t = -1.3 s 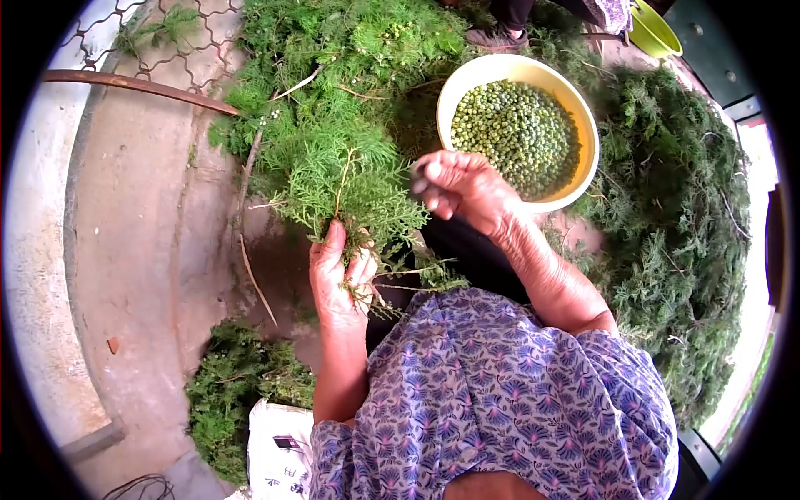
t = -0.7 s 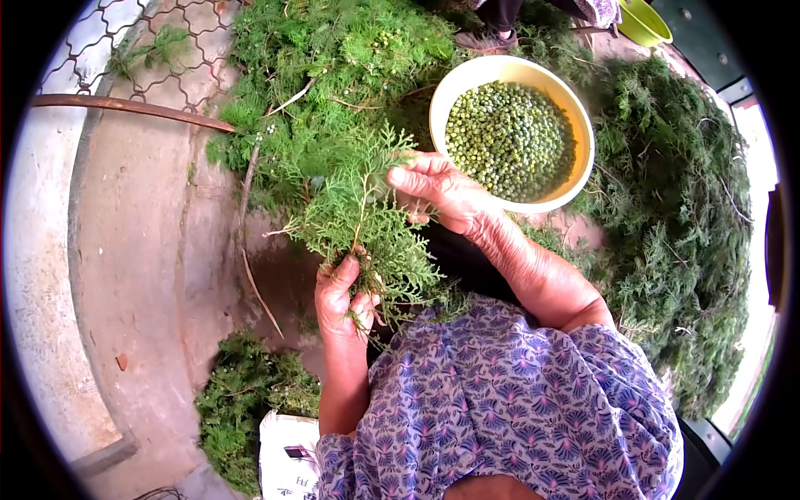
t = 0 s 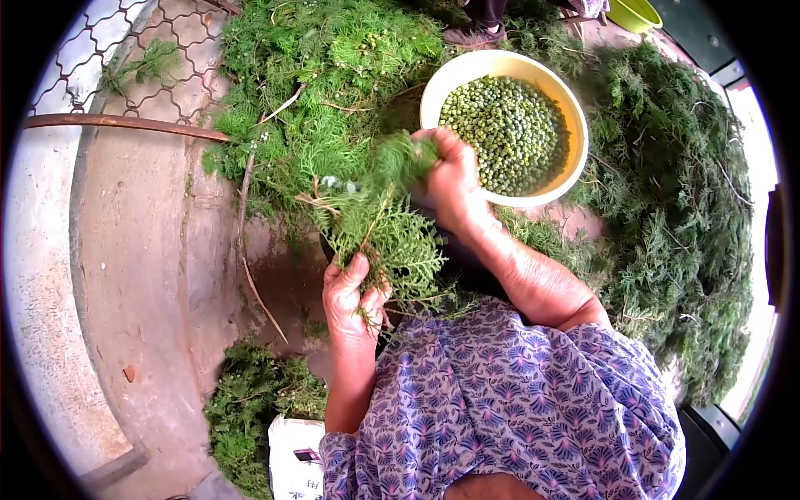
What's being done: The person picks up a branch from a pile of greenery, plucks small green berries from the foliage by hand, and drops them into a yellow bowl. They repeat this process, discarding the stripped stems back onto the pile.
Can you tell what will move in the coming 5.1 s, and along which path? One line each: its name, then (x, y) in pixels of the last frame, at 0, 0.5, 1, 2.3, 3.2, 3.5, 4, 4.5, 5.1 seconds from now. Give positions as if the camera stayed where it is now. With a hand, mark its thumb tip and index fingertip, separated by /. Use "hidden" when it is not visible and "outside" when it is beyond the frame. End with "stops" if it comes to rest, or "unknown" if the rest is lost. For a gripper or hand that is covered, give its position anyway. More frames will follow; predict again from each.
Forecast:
green cypress branch: (375, 227) (367, 229) (328, 240) (380, 264) (392, 249) (395, 247) (414, 256) (379, 254) (337, 223)
left hand: (358, 254)/(364, 251) (359, 249)/(354, 239) (308, 258)/(329, 231) (363, 259)/(373, 258) (376, 250)/(389, 253) (372, 248)/(385, 251) (398, 244)/(411, 248) (340, 243)/(353, 234) (288, 218)/(304, 212)
right hand: (413, 149)/(412, 142) (430, 178)/(414, 153) (383, 307)/(356, 281) (485, 113)/(488, 95) (447, 132)/(436, 132) (412, 190)/(395, 173) (421, 159)/(416, 160) (507, 109)/(506, 101) (420, 221)/(411, 198)

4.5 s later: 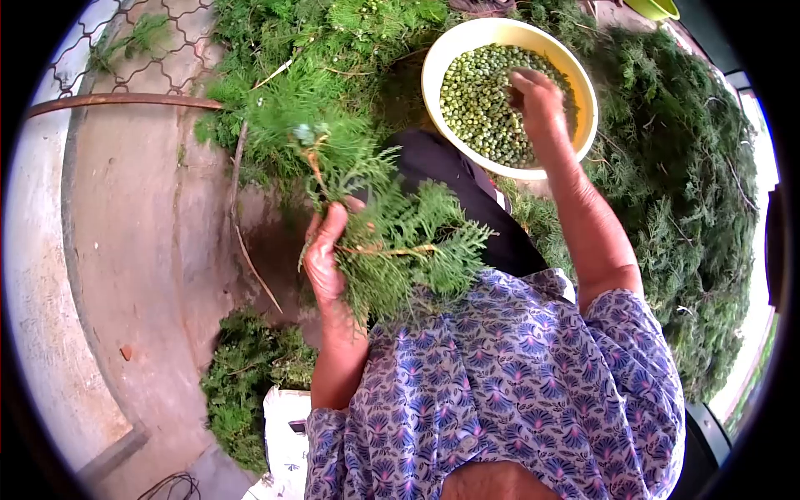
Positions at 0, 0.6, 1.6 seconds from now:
green cypress branch: (372, 225) (328, 190) (313, 198)
left hand: (330, 213)/(345, 202) (276, 186)/(292, 179) (252, 198)/(281, 188)
right hand: (517, 76)/(516, 69) (418, 190)/(409, 164) (390, 187)/(388, 174)

